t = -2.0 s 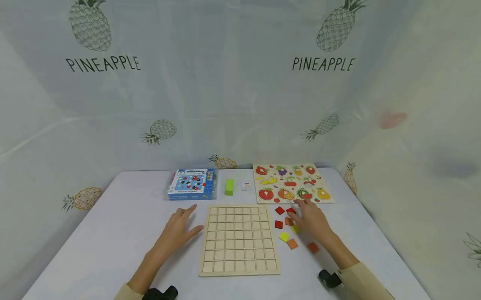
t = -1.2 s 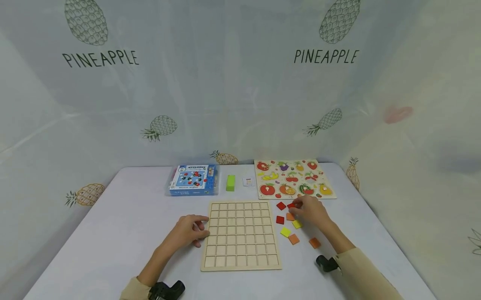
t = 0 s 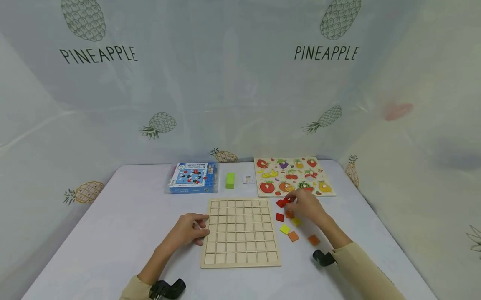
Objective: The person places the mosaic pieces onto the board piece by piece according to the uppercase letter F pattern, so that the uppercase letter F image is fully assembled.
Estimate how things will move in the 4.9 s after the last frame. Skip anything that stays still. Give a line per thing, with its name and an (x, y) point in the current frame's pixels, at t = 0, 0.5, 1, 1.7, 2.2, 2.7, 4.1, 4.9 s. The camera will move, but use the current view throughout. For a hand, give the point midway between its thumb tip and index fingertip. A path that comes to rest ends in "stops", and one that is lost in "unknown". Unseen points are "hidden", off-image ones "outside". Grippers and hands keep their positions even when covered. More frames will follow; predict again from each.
red square mosaic tile: (287, 201) (273, 204) (259, 208) (249, 210) stops
right hand: (288, 205) (274, 208) (260, 211) (250, 213) (249, 212) (249, 213) (281, 208) (283, 208)

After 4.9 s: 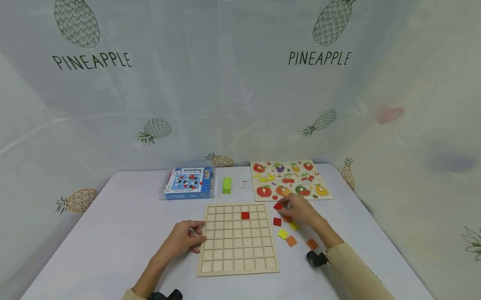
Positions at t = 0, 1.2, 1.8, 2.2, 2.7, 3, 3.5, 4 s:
red square mosaic tile: (278, 207) (278, 206) (275, 204) (266, 207) (251, 211) (243, 213) (238, 214) (236, 215)
right hand: (280, 211) (281, 210) (279, 208) (268, 210) (252, 215) (245, 216) (239, 217) (238, 218)

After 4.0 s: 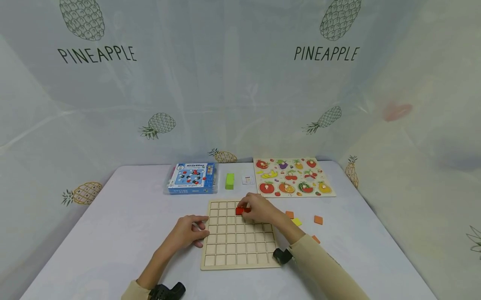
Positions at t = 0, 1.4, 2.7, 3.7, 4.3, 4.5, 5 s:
red square mosaic tile: (280, 219) (280, 219) (280, 217) (262, 210) (243, 210) (239, 211) (233, 211)
right hand: (240, 214) (274, 215) (281, 222) (261, 213) (241, 214) (237, 215) (231, 215)

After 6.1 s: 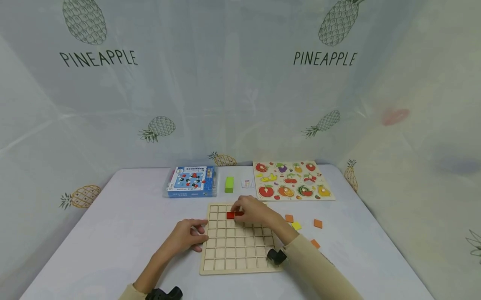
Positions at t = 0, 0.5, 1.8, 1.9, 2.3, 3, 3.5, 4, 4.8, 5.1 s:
orange square mosaic tile: (318, 223) hidden (318, 223) (317, 223) (318, 223) (318, 222) (317, 222) (307, 219) (256, 221) (243, 222)
right hand: (233, 219) (266, 217) (322, 227) (322, 228) (322, 228) (321, 227) (320, 226) (310, 223) (256, 225) (244, 225)

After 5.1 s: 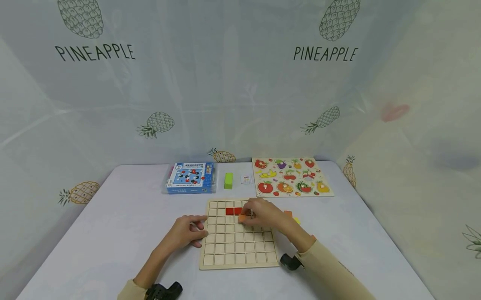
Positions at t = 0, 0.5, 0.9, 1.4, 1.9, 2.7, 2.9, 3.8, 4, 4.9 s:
orange square mosaic tile: (243, 218) (232, 219) stops
orange square mosaic tile: (289, 213) (289, 213) (289, 213) (289, 213) (289, 213) hidden hidden (288, 213) (288, 213) (275, 214)
right hand: (243, 221) (232, 222) (230, 222) (230, 222) (240, 220) (285, 214) (286, 214) (289, 217) (289, 217) (275, 219)

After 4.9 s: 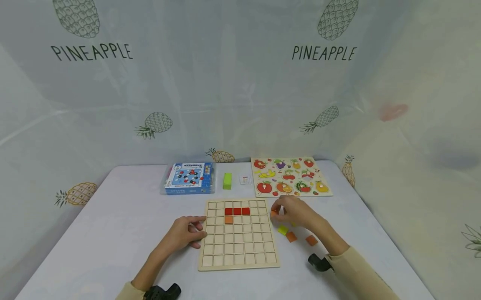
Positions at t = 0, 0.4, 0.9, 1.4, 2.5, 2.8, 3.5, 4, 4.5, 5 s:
orange square mosaic tile: (274, 214) (258, 219) (240, 223) (230, 227) stops
right hand: (274, 219) (258, 225) (239, 229) (228, 232) (227, 232) (235, 229) (283, 232) (295, 241) (295, 242) (300, 239)

